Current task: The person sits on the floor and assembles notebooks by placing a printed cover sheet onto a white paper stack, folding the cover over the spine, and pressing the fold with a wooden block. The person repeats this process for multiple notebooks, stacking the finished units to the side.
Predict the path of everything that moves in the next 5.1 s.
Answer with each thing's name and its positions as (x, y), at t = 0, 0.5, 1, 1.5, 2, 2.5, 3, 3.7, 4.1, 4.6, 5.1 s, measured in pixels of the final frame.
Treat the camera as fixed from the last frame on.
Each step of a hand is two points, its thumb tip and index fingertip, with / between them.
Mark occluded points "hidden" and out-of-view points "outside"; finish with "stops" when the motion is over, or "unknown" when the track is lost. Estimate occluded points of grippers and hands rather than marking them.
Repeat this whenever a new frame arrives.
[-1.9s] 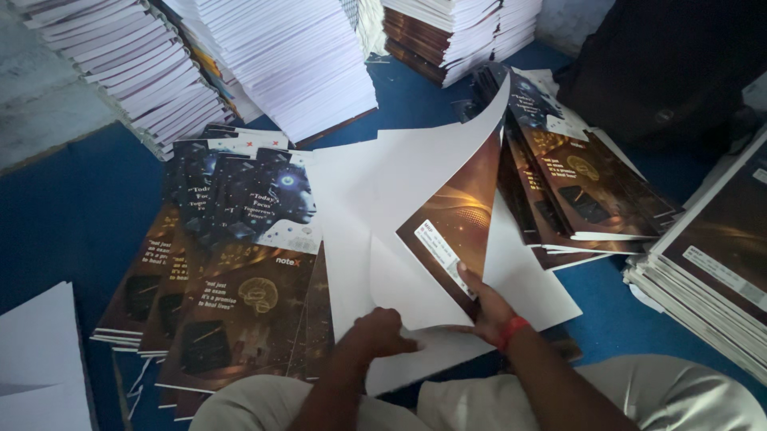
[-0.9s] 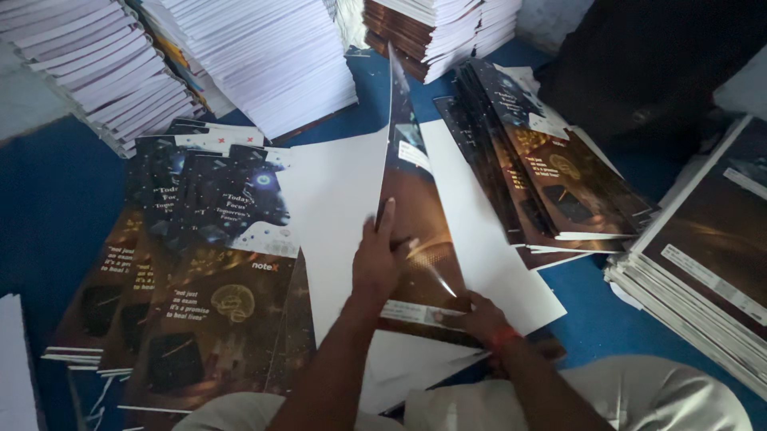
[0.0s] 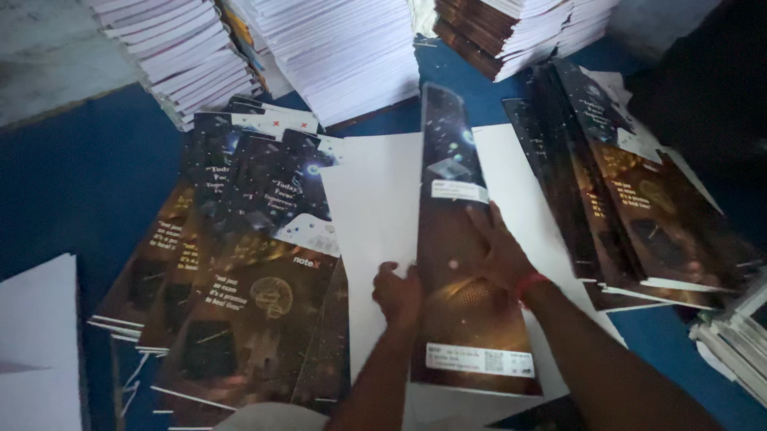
printed notebook cover with inner pages: (461, 239) (453, 249) (450, 249) (449, 251) (449, 248) (453, 247) (468, 223) (523, 234) (528, 229) (525, 225) (511, 207)
left hand: (412, 269)/(393, 267) (398, 262)/(384, 261) (392, 263)/(388, 260) (402, 264)/(397, 256) (453, 292)/(425, 257) (429, 277)/(417, 273) (410, 165)/(403, 172) (471, 44)/(454, 56) (478, 39)/(450, 87) (474, 81)/(454, 93) (441, 177)/(433, 184)
right hand: (453, 269)/(472, 206) (444, 292)/(441, 235) (439, 297)/(436, 242) (440, 298)/(434, 242) (440, 295)/(438, 238) (462, 237)/(477, 221) (495, 227)/(496, 199) (579, 90)/(584, 76) (585, 89)/(594, 81) (585, 87)/(599, 80) (575, 93)/(595, 78)

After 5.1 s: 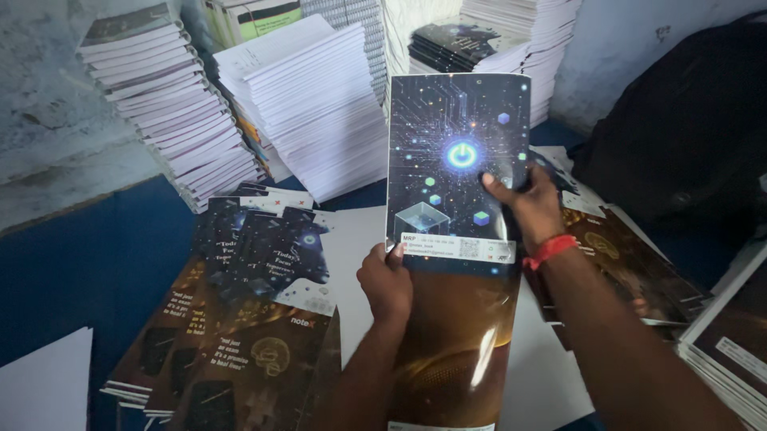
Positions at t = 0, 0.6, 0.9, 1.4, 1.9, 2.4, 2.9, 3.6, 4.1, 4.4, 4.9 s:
printed notebook cover with inner pages: (455, 266) (431, 273) (422, 293) (423, 296) (424, 296) (421, 297) (429, 301) (425, 298) stops
wooden block: hidden hidden hidden hidden hidden hidden outside (543, 374) (471, 281) (465, 285) (465, 294)
left hand: (398, 245)/(394, 251) (384, 254)/(382, 258) (384, 280)/(378, 288) (387, 289)/(375, 292) (386, 291)/(385, 293) (411, 324)/(393, 299) (417, 335)/(395, 303) (413, 335)/(405, 297) (412, 342)/(410, 294) (412, 344)/(414, 296) (419, 344)/(413, 294)
right hand: (485, 178)/(503, 165) (446, 294)/(451, 256) (431, 328)/(429, 292) (426, 331)/(422, 294) (425, 330)/(422, 294) (442, 338)/(428, 309) outside (545, 386)/(515, 377) (477, 284)/(463, 279) (457, 295)/(449, 282) (457, 303)/(446, 294)

